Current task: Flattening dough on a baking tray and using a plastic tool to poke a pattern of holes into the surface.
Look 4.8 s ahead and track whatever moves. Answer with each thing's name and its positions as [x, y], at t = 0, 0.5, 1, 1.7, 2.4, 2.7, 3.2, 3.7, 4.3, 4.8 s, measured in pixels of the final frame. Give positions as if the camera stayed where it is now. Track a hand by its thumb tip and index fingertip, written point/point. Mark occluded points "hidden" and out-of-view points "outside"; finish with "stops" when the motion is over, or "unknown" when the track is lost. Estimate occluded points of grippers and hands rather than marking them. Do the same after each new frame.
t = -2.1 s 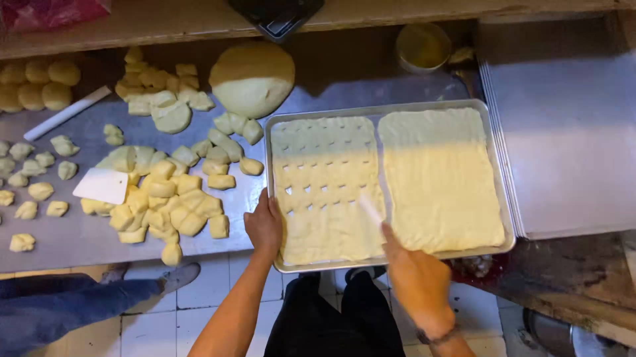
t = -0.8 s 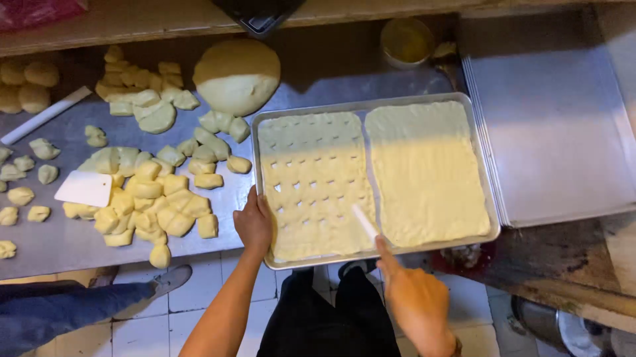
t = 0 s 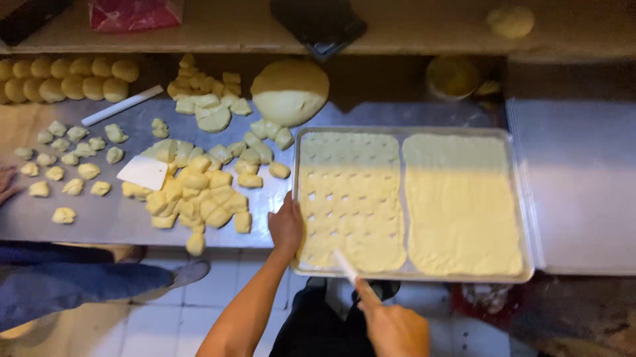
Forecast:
white plastic poking stick: [349, 270] [387, 261] [452, 230] [458, 145] [504, 153] [458, 139] [474, 155] [512, 162] [454, 172] [485, 177]
metal baking tray with two dough sheets: [408, 203] [398, 186] [401, 188] [393, 205] [382, 203] [387, 204] [388, 203] [385, 204] [387, 203] [377, 202]
left hand: [295, 202]/[291, 191] [291, 198]/[284, 188] [290, 196]/[285, 185] [291, 200]/[285, 192] [285, 201]/[279, 193] [286, 201]/[279, 194] [286, 203]/[280, 197] [287, 202]/[279, 194] [284, 202]/[277, 194] [282, 201]/[274, 194]
right hand: [359, 304]/[357, 274] [397, 304]/[397, 277] [446, 266]/[445, 241] [461, 163]/[461, 146] [509, 166]/[507, 152] [475, 172]/[473, 150] [477, 186]/[473, 170] [516, 182]/[516, 167] [467, 206]/[462, 182] [495, 200]/[492, 183]

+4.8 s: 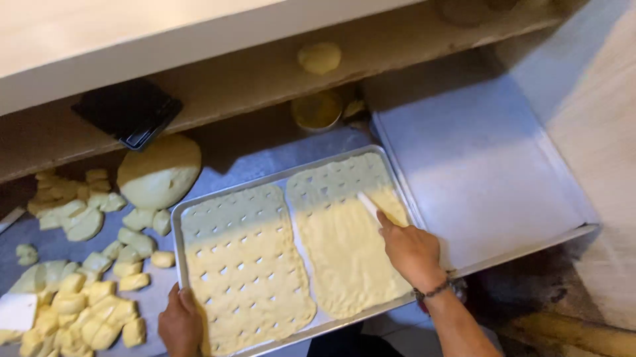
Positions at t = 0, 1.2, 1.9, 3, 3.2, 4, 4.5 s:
white plastic poking stick: [372, 208] [378, 219] [326, 255] [345, 255] [337, 278] [390, 244] [336, 292]
metal baking tray with two dough sheets: [299, 250] [295, 249] [298, 241] [295, 237] [294, 242] [284, 234] [287, 232]
left hand: [187, 290]/[181, 282] [184, 287]/[178, 280] [181, 284]/[174, 277] [178, 281]/[171, 274] [178, 282]/[174, 275] [176, 278]/[169, 273] [177, 276]/[172, 270]
right hand: [386, 231]/[381, 211] [394, 259]/[388, 235] [360, 294]/[345, 266] [380, 294]/[367, 259] [365, 311]/[349, 278] [412, 287]/[402, 255] [366, 323]/[359, 292]

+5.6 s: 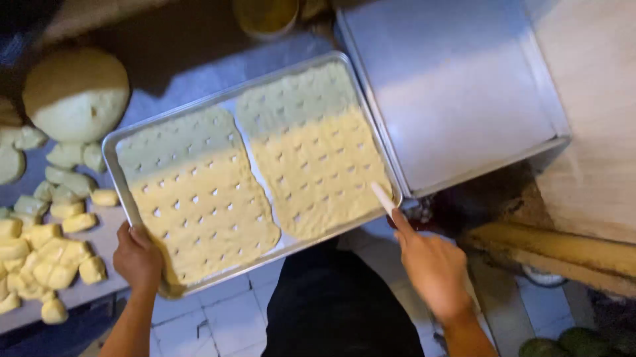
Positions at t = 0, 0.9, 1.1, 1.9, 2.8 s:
white plastic poking stick: [386, 202] [367, 225] [381, 217] [502, 165] [502, 165]
metal baking tray with two dough sheets: [250, 173] [249, 179] [250, 179] [269, 198] [247, 187]
left hand: [136, 232]/[130, 226] [133, 233]/[127, 226] [134, 230]/[128, 225] [261, 353]/[260, 354] [306, 274]/[298, 250]
right hand: [398, 243]/[395, 212] [385, 252]/[379, 219] [405, 242]/[404, 216] [465, 220]/[467, 227] [387, 227]/[389, 218]

